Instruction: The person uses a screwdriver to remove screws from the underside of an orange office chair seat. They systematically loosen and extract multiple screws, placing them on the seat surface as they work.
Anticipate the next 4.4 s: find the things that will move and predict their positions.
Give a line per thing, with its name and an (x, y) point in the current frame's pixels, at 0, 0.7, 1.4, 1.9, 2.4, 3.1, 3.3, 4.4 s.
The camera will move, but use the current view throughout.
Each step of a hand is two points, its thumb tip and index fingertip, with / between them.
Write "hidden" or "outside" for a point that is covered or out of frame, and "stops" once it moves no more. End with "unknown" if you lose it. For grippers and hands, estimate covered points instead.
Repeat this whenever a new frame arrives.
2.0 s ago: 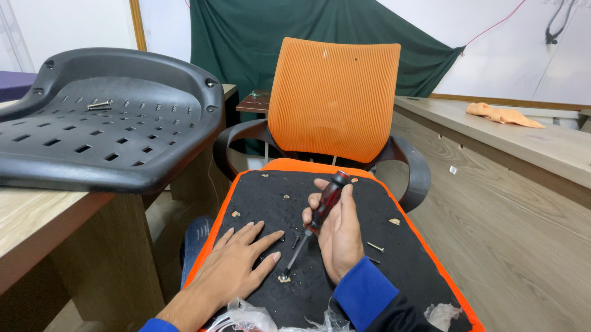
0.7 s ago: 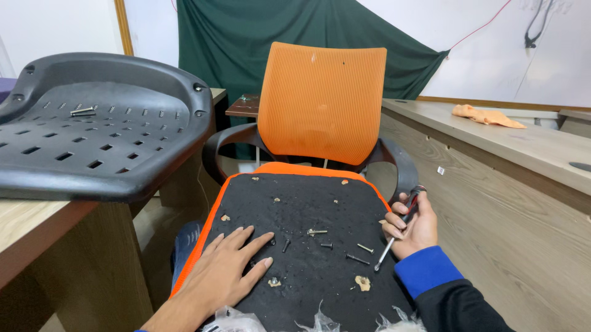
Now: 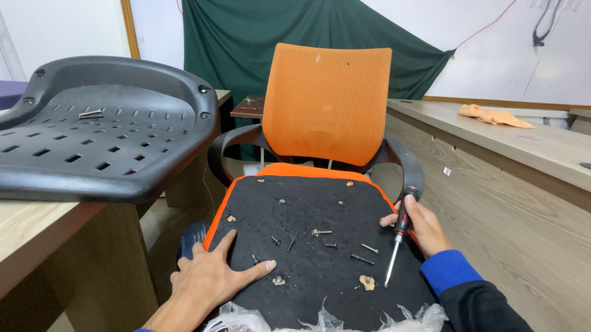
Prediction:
red and black screwdriver: (400, 232) (411, 243) (374, 242) (366, 232) stops
long black screw: (362, 259) (362, 259) (362, 259) hidden hidden (345, 255) (351, 235) (362, 275)
left hand: (272, 270)/(231, 235) (252, 263)/(223, 223) (265, 264)/(238, 210) (307, 293)/(300, 255) stops
right hand: (412, 198)/(395, 210) (433, 211)/(418, 221) (368, 222)/(381, 220) (343, 258)/(334, 239) (342, 260)/(336, 234) (350, 260)/(355, 254) (354, 237)/(358, 232) (365, 268)/(367, 257)

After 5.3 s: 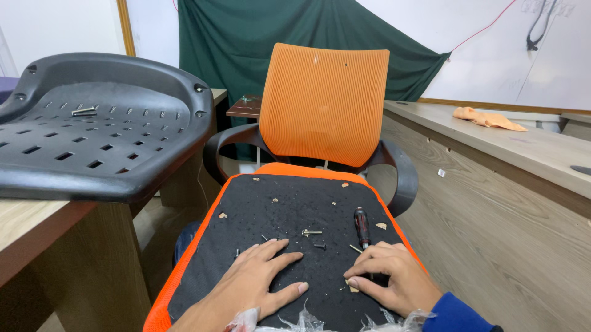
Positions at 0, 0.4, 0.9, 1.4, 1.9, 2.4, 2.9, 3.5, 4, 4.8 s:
red and black screwdriver: (365, 240) (365, 240) (365, 240) (366, 244) (371, 242) (365, 239) (367, 231) (397, 223) (397, 227) (393, 236)
left hand: (303, 291)/(298, 256) (304, 291)/(298, 258) (302, 286)/(299, 254) (320, 277)/(315, 258) (362, 326)/(350, 285) (355, 325)/(347, 284) (368, 291)/(362, 268) (353, 287)/(354, 275) stops
right hand: (352, 285)/(347, 276) (353, 283)/(353, 266) (357, 283)/(357, 259) (363, 252)/(383, 246) (365, 250)/(379, 240) (372, 236)/(379, 235) (376, 236)/(386, 238) (394, 227)/(380, 211) (395, 226)/(386, 216) (386, 237)/(380, 223)

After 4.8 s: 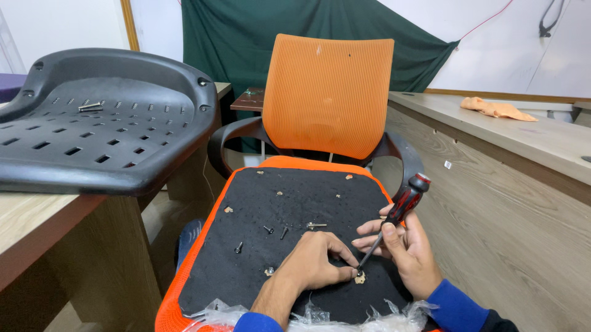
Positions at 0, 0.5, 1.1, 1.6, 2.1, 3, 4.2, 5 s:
left hand: (351, 277)/(353, 264) (355, 276)/(353, 263) (363, 280)/(353, 266) (363, 277)/(352, 267) (363, 278)/(353, 269) (365, 261)/(353, 263) (368, 270)/(357, 266) (369, 270)/(358, 265)
right hand: (388, 226)/(383, 212) (388, 225)/(375, 210) (371, 219)/(358, 222) (376, 217)/(361, 221) (373, 224)/(362, 224) (383, 223)/(364, 222) (374, 223)/(368, 217) (394, 224)/(369, 214)

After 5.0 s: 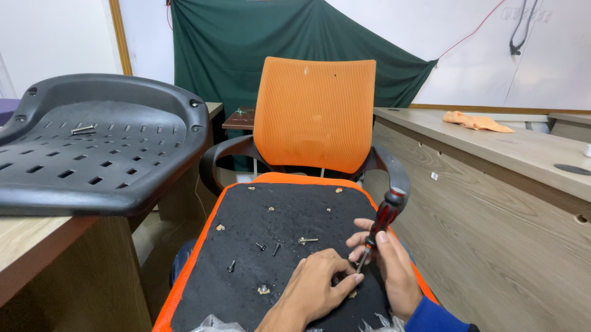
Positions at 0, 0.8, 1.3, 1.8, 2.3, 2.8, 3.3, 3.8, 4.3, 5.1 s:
red and black screwdriver: (375, 235) (388, 239) (388, 237) (390, 238) (386, 237) (394, 244) (382, 237) (377, 236) (380, 237) (384, 240)
left hand: (362, 282)/(351, 278) (360, 296)/(342, 258) stops
right hand: (384, 236)/(360, 227) (377, 227)/(369, 235) (380, 225)/(369, 231) (394, 223)/(370, 225) (375, 232)/(369, 233) (382, 230)/(377, 232) (389, 232)/(375, 223) (391, 230)/(369, 223) (396, 233)/(371, 220) (380, 234)/(373, 229)

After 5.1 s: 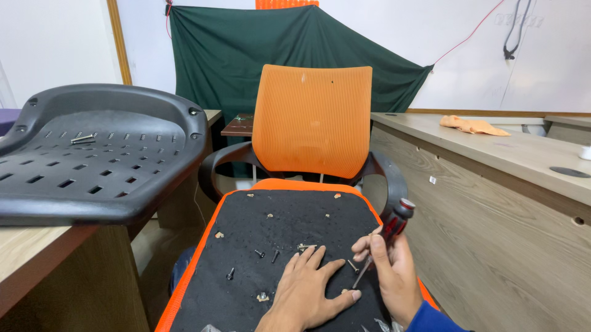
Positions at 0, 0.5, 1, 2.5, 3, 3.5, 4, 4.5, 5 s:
red and black screwdriver: (381, 243) (365, 237) (355, 234) (362, 236) (354, 236) (360, 235) (364, 237) stops
left hand: (357, 299)/(340, 262) (353, 301)/(346, 284) (351, 300)/(342, 286) (351, 300)/(343, 287) (355, 292)/(343, 283) (358, 288)/(349, 280) (355, 275)/(353, 279) (360, 279)/(354, 280) (359, 280)/(351, 280)
right hand: (377, 237)/(370, 232) (357, 232)/(355, 227) (361, 235)/(346, 233) (364, 235)/(350, 234) (363, 236)/(343, 238) (369, 233)/(343, 234) (370, 233)/(349, 233) (381, 232)/(355, 228) (378, 232)/(356, 228)

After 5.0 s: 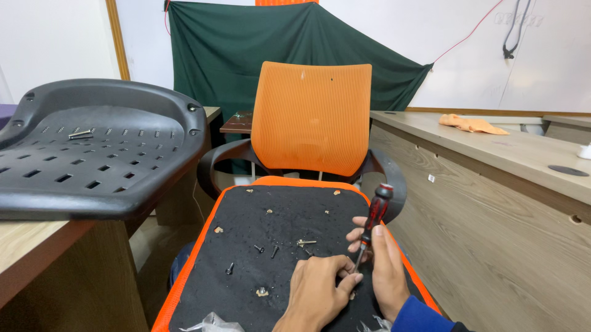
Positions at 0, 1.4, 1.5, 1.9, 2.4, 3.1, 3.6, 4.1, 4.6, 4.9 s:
right hand: (380, 229)/(358, 225) (369, 233)/(352, 228) (372, 232)/(349, 230) (373, 229)/(352, 227) (380, 229)/(353, 227) (358, 231)/(358, 232) (357, 234)/(355, 233) (354, 235)/(352, 233) (356, 236)/(352, 233) (361, 232)/(347, 233)

